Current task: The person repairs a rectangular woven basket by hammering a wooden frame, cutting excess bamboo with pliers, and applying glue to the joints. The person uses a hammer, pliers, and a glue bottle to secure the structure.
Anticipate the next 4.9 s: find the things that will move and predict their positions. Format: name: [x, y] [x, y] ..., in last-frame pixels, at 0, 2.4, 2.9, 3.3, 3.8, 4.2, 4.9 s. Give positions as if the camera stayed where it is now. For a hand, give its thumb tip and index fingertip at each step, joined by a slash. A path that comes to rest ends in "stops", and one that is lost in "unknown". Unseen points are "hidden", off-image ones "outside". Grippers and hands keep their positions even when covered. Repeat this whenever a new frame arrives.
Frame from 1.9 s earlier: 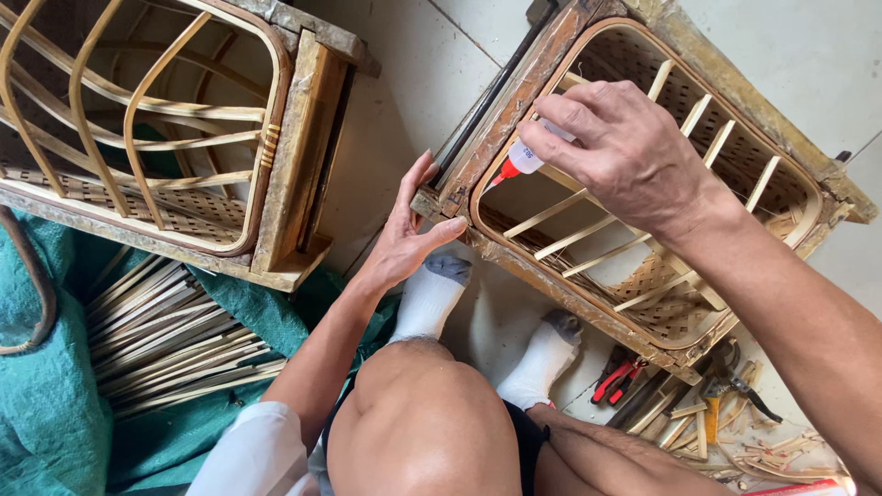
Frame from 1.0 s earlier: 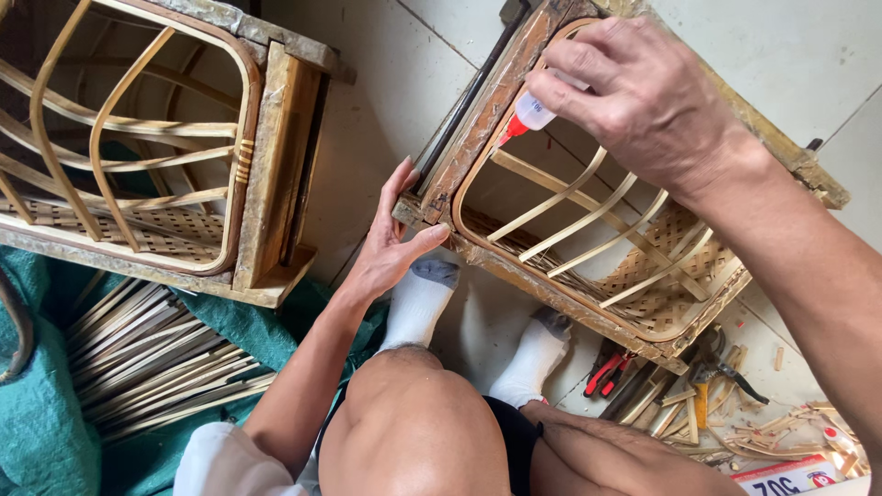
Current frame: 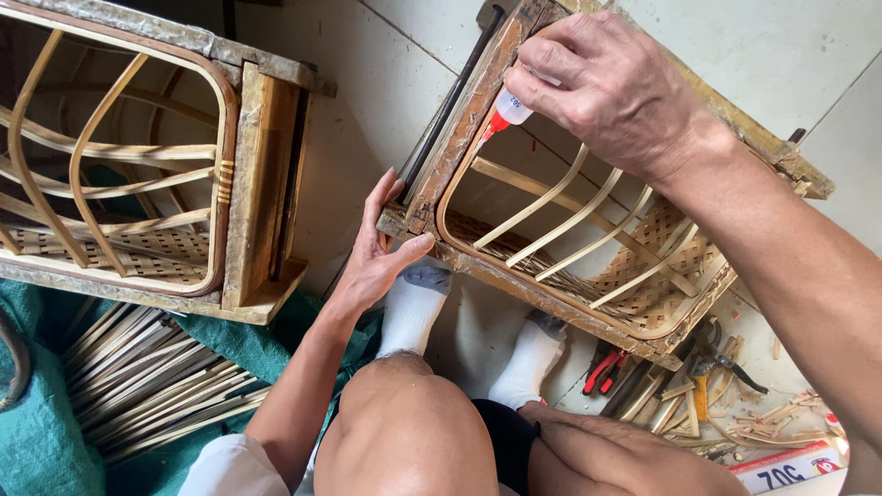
small glue bottle with red nozzle: [513, 106] outside [507, 125] [522, 104] [527, 84] [588, 40] [660, 106]
right hand: [534, 87]/[518, 72] outside [534, 109]/[512, 92] [544, 78]/[527, 67] [542, 59]/[536, 49] [618, 25]/[624, 23] [649, 128]/[679, 90]

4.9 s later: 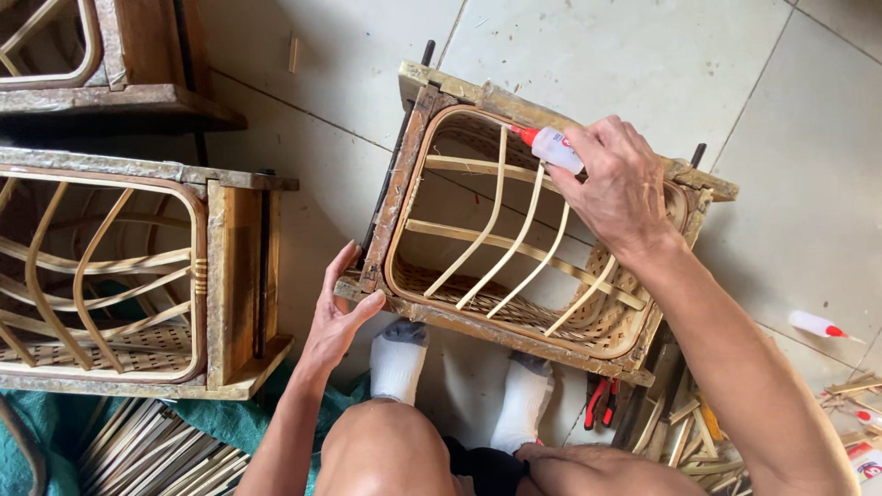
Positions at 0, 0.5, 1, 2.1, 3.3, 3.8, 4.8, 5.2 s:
small glue bottle with red nozzle: [555, 149] [567, 143] [584, 150] [651, 174] [721, 212] [664, 296] [645, 329] [631, 350]
right hand: [553, 167]/[565, 134] [564, 162]/[578, 134] [587, 161]/[599, 142] [647, 188]/[663, 168] [706, 230]/[724, 213] [678, 294]/[650, 296] [655, 331]/[628, 337] [642, 351]/[617, 357]

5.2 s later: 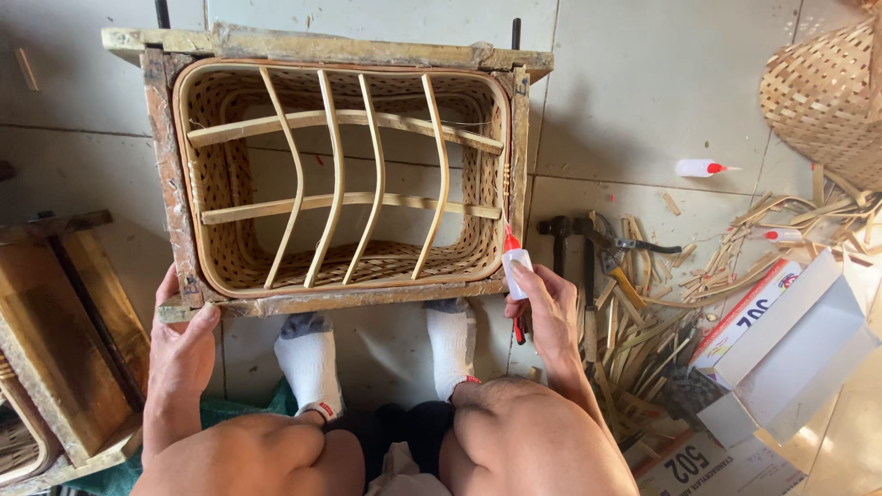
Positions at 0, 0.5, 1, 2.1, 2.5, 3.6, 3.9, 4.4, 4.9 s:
small glue bottle with red nozzle: [517, 270] [519, 273] [519, 304] [511, 305] [475, 306] [416, 310] [393, 305] [354, 305] [323, 306]
left hand: [214, 311]/[187, 256] [216, 312]/[186, 259] [221, 311]/[190, 260] [219, 310]/[187, 266] [220, 310]/[186, 268] stops
right hand: [524, 268]/[510, 282] [526, 273]/[511, 285] [523, 304]/[509, 314] [517, 320]/[516, 287] [483, 317]/[478, 287] [422, 323]/[418, 291] [400, 320]/[397, 292] [362, 321]/[355, 292] [331, 321]/[323, 292]

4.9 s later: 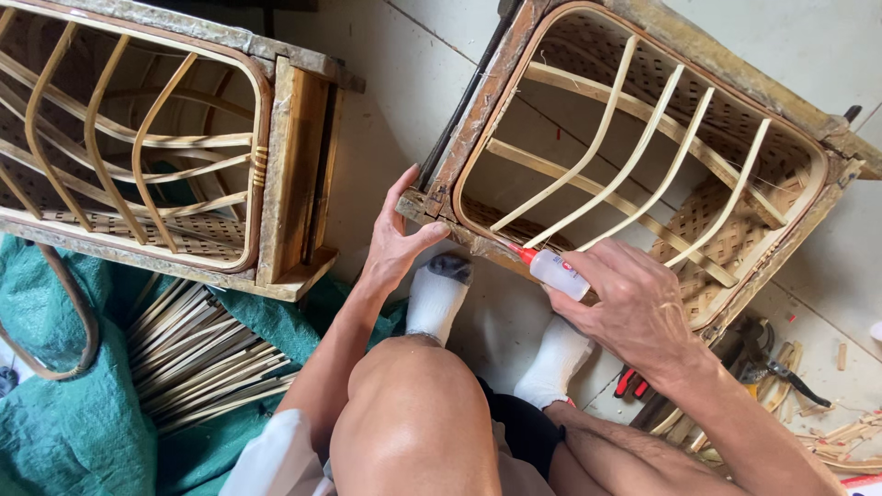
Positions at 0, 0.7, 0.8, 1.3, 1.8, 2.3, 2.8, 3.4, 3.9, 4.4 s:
small glue bottle with red nozzle: [557, 273] [534, 247] [531, 248] [555, 149] [494, 134] [567, 47] [568, 17] [727, 122] [690, 82] [743, 99]
left hand: [447, 229]/[415, 168] [447, 232]/[416, 170] [447, 233]/[416, 170] [451, 230]/[420, 168] [449, 228]/[419, 167] [450, 222]/[421, 162] [446, 223]/[418, 163] [445, 140]/[445, 122] stops
right hand: [555, 290]/[565, 261] [534, 260]/[542, 235] [534, 262]/[542, 240] [567, 149]/[558, 119] [517, 113]/[501, 97] [589, 18]/[578, 10] outside [705, 146]/[744, 109] [676, 105]/[707, 66] [729, 120]/[759, 84]

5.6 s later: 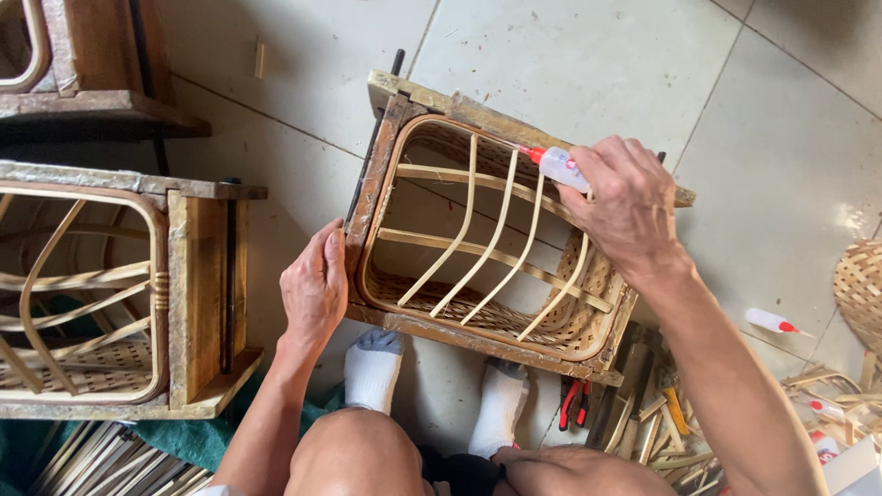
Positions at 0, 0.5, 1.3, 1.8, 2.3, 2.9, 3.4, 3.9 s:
small glue bottle with red nozzle: [562, 168] [448, 130] [454, 103] [651, 216] [632, 202] [674, 221] [638, 321] [623, 314]
left hand: [335, 234]/[337, 219] [327, 237]/[332, 222] [326, 235]/[326, 216] [315, 231]/[313, 215] [315, 232]/[309, 216] [310, 229]/[304, 215] [302, 222]/[300, 212] [298, 224]/[301, 218]
right hand: [559, 179]/[569, 155] [463, 120]/[450, 103] [475, 84]/[471, 74] [640, 229]/[665, 200] [635, 212]/[645, 189] [679, 231]/[691, 209] [640, 317]/[623, 317] [630, 314]/[605, 317]

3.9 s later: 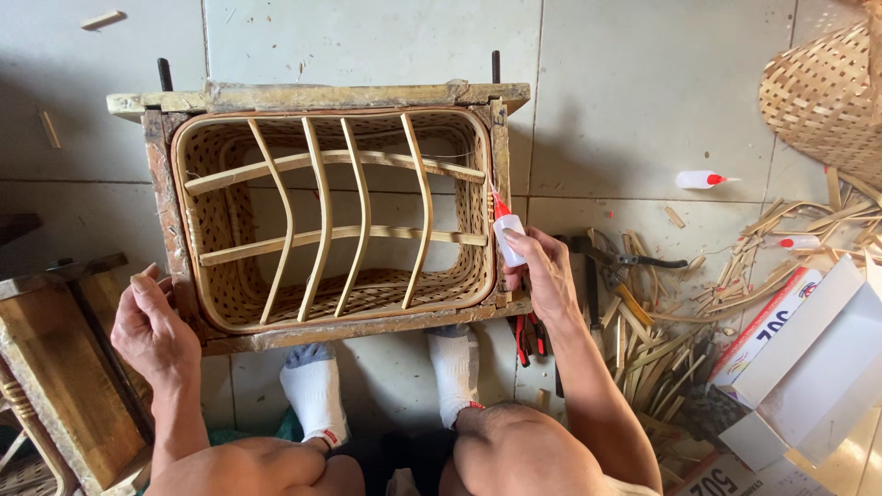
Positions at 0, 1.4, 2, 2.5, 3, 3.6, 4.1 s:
woven basket in wooden clamp frame: [335, 216] [335, 216] [335, 216] [375, 220] [408, 91] [385, 174] [331, 169]
small glue bottle with red nozzle: [510, 238] [547, 293] [605, 169] stops
left hand: [140, 281]/[160, 273] [135, 260]/[169, 256] [123, 109]/[152, 144] [175, 96]/[204, 123] outside [71, 50]/[93, 30] [161, 168]/[214, 158]
right hand: [514, 235]/[503, 247] [535, 314]/[539, 297] [585, 163]/[603, 160] [550, 109]/[554, 135] [709, 107]/[638, 101] [533, 326]/[573, 265] [374, 363]/[399, 339]

